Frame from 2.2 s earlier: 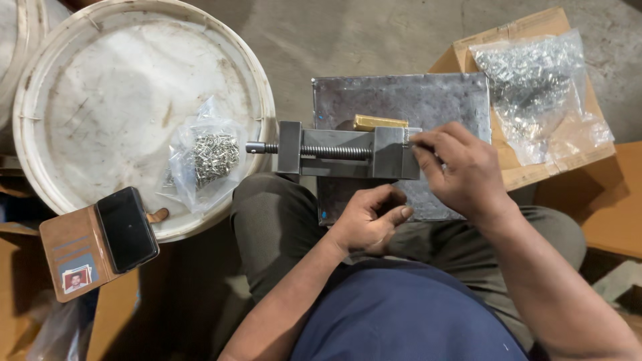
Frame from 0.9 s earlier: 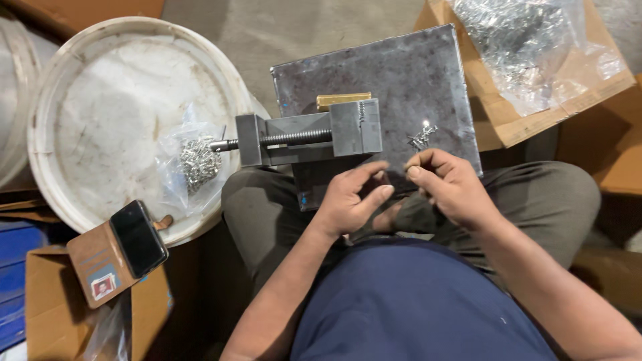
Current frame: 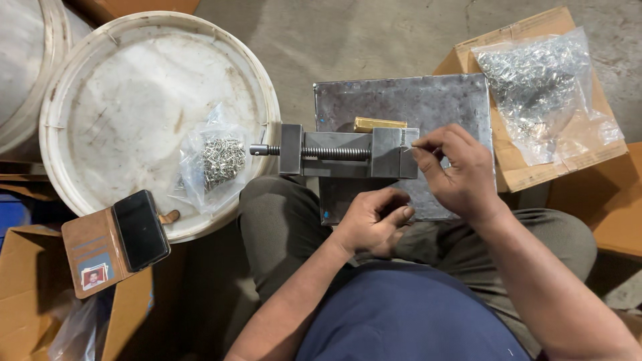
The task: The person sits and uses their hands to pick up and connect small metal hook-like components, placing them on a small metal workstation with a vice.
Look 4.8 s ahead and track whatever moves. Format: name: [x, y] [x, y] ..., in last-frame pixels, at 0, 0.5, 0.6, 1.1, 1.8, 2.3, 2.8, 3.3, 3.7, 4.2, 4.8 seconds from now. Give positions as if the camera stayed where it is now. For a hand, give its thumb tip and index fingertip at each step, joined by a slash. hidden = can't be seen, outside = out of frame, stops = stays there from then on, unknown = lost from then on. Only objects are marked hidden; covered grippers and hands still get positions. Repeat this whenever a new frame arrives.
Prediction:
small metal hook pin: hidden hidden hidden hidden hidden hidden hidden [447, 176] [426, 193] [413, 202] [406, 152]
right hand: [418, 150]/[421, 145] [410, 143]/[413, 140] [409, 143]/[413, 140] [413, 146]/[413, 136] [455, 185]/[459, 178] [444, 183]/[454, 177] [437, 182]/[444, 179] [453, 179]/[458, 176] [432, 197]/[436, 187] [418, 211]/[422, 196] [417, 157]/[419, 152]

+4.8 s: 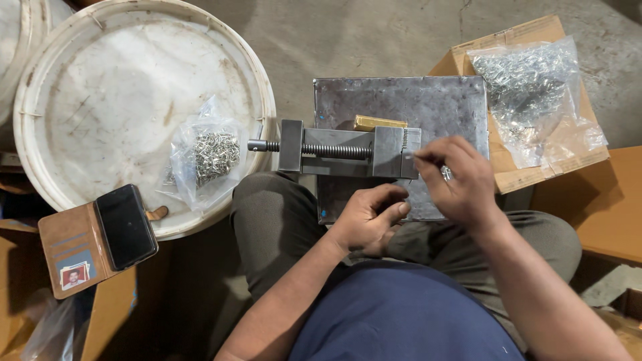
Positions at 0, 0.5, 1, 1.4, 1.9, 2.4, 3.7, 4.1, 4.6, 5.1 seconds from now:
small metal hook pin: hidden hidden hidden [417, 174] [414, 201] [414, 203] [405, 148] hidden hidden hidden
left hand: [407, 207]/[409, 199] [408, 209]/[408, 199] [407, 210]/[405, 203] [410, 212]/[407, 204] [418, 209]/[415, 199] [410, 206]/[413, 204] [412, 213]/[411, 199] [408, 213]/[406, 202] [417, 215]/[413, 204] [424, 215]/[419, 205]
right hand: [420, 160]/[422, 155] [412, 152]/[410, 142] [426, 184]/[429, 175] [415, 181]/[424, 170] [420, 201]/[423, 198] [421, 206]/[422, 199] [412, 151]/[412, 144] [461, 154]/[465, 145] [456, 178]/[460, 165] [451, 175]/[455, 172]

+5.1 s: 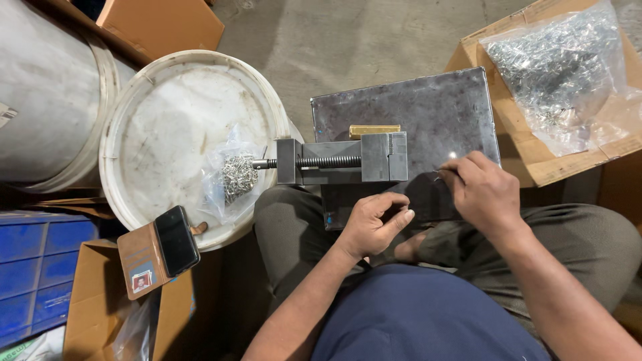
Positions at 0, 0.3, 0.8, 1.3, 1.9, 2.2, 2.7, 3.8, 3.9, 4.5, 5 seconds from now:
small metal hook pin: [438, 173] [430, 193] [405, 197] [404, 198] [387, 156] [388, 155] [378, 157] hidden hidden hidden hidden
small metal hook pin: hidden hidden hidden hidden hidden hidden hidden hidden [450, 173] [403, 213] [414, 205]
left hand: [411, 215]/[409, 206] [414, 214]/[409, 196] [402, 206]/[404, 202] [398, 203]/[404, 200] [401, 211]/[401, 205] [400, 210]/[399, 199] [399, 212]/[398, 202] [403, 216]/[399, 208] [402, 216]/[399, 208] [398, 215]/[396, 215] [398, 211]/[398, 213]
right hand: [442, 172]/[446, 169] [432, 188]/[433, 186] [412, 198]/[415, 197] [411, 206]/[411, 197] [396, 157]/[400, 153] [395, 157]/[400, 151] [384, 164]/[385, 158] [455, 173]/[460, 169] [453, 178]/[456, 173] [417, 208]/[414, 210] [427, 200]/[423, 196]

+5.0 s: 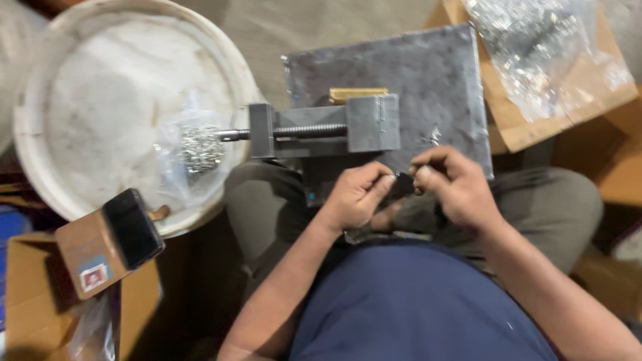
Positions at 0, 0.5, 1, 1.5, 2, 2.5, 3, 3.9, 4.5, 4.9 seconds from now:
small metal hook pin: [409, 172] [398, 165] [380, 128] [379, 128] hidden hidden hidden hidden hidden hidden
small metal hook pin: hidden hidden hidden hidden hidden hidden [435, 144] [408, 172] [398, 175] [386, 128]
left hand: [392, 179]/[392, 181] [388, 177]/[394, 181] [392, 184]/[393, 180] [392, 184]/[392, 180] [389, 185]/[388, 179] [392, 186]/[389, 180] [399, 185]/[395, 173] [395, 174]/[396, 167] [390, 173]/[391, 176] [385, 171]/[389, 179]
right hand: [423, 166]/[418, 163] [402, 166]/[405, 161] [387, 133]/[390, 129] [386, 134]/[388, 127] [450, 118]/[452, 111] [439, 135]/[441, 129] [440, 143]/[440, 144] [420, 167]/[413, 173] [405, 180]/[407, 173] [398, 130]/[402, 125]

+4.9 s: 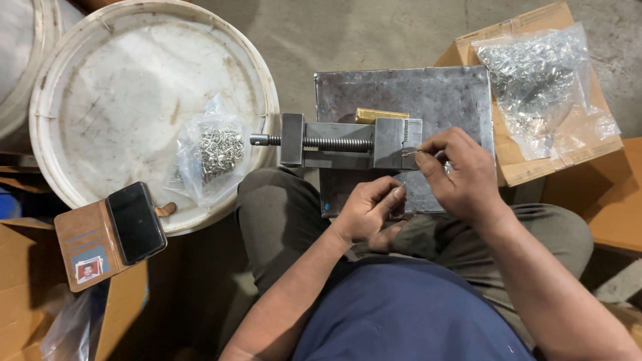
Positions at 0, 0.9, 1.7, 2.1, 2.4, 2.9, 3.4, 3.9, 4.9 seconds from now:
small metal hook pin: [402, 186] [406, 192] [406, 150] [406, 151] [404, 152] hidden hidden hidden hidden
small metal hook pin: hidden hidden hidden hidden hidden [452, 153] [436, 180] [418, 196] [407, 154]
left hand: [402, 192]/[404, 200] [404, 198]/[408, 204] [408, 202]/[410, 200] [408, 202]/[411, 200] [408, 201]/[411, 198] [406, 205]/[405, 201] [419, 209]/[415, 196] [414, 204]/[415, 201] [412, 205]/[412, 196]
right hand: [422, 155]/[426, 151] [414, 197]/[413, 184] [415, 153]/[416, 148] [413, 153]/[414, 147] [429, 150]/[428, 139] [460, 153]/[462, 146] [440, 181]/[443, 179] [427, 195]/[427, 190] [416, 158]/[417, 150]

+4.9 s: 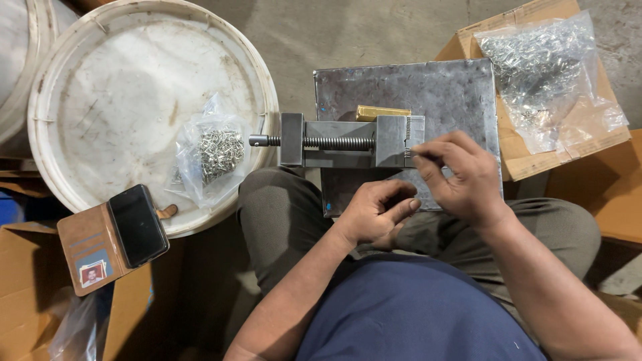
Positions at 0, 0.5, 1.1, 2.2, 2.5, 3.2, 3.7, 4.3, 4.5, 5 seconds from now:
small metal hook pin: hidden hidden [448, 157] [419, 192] [423, 177] [409, 156] hidden hidden hidden hidden
small metal hook pin: hidden hidden hidden hidden hidden hidden [453, 160] [451, 156] [452, 155] [422, 196]
right hand: [420, 157]/[421, 150] [466, 164]/[468, 156] [453, 155]/[457, 151] [425, 193]/[425, 188] [432, 180]/[434, 174] [416, 161]/[419, 155] [470, 150]/[472, 141] [454, 160]/[457, 155] [455, 158]/[459, 154] [436, 188]/[432, 194]

